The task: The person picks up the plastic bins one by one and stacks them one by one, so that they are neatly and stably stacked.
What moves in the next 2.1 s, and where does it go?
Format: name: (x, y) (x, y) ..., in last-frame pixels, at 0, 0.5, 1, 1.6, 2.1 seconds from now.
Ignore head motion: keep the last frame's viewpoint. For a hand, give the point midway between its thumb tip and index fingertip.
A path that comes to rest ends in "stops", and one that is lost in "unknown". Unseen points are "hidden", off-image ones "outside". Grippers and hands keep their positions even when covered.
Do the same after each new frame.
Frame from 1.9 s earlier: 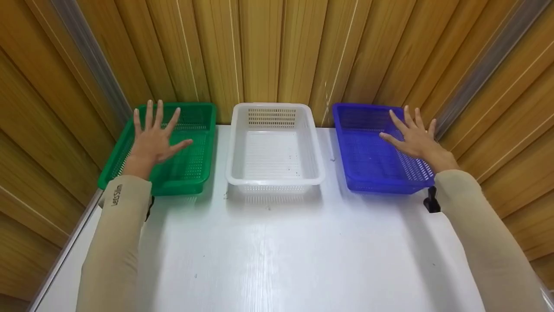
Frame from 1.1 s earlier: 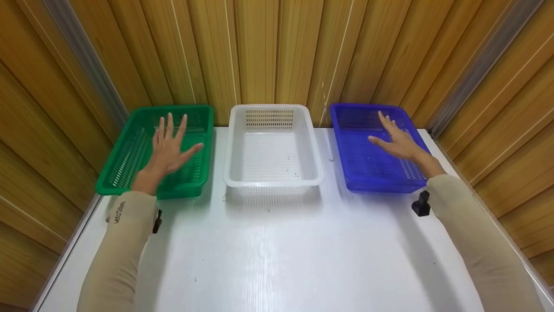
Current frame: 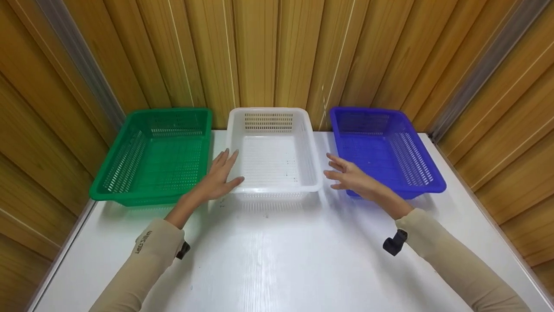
left hand: (244, 166) (237, 166) (233, 172) stops
right hand: (330, 166) (325, 180) stops

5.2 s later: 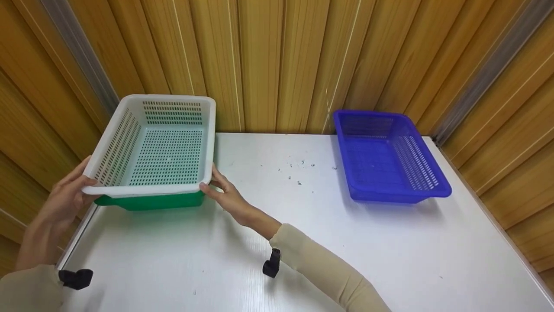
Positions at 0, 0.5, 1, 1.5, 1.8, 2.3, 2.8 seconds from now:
left hand: (98, 169) (99, 167) (105, 178) stops

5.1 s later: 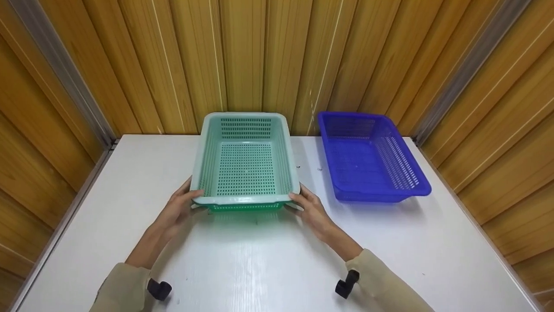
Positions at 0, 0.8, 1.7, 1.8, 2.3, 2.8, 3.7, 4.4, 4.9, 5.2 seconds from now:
blue plastic bin: (367, 157) (367, 157) (367, 157) (367, 157) (367, 157) (367, 157) (369, 158) (369, 161) (377, 153) (378, 144)
left hand: (205, 184) (184, 168) (278, 178) (294, 183) (326, 194) (337, 197) (344, 182) (341, 177) (346, 172) (342, 165)
right hand: (295, 189) (308, 187) (383, 167) (390, 168) (420, 175) (436, 176) (425, 185) (423, 190) (435, 185) (438, 178)

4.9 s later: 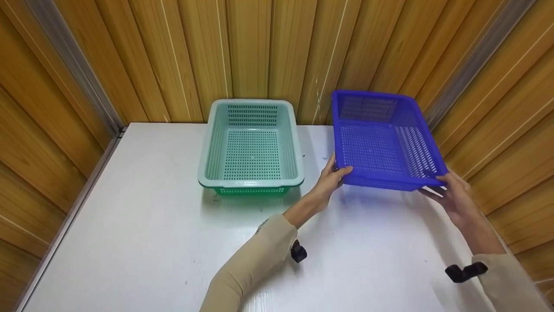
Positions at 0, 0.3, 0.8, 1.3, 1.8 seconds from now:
blue plastic bin: (382, 141) (383, 132) (364, 125) (339, 123) (334, 125)
left hand: (350, 160) (346, 152) (323, 143) (298, 141) (292, 143)
right hand: (438, 174) (442, 167) (423, 159) (400, 154) (395, 155)

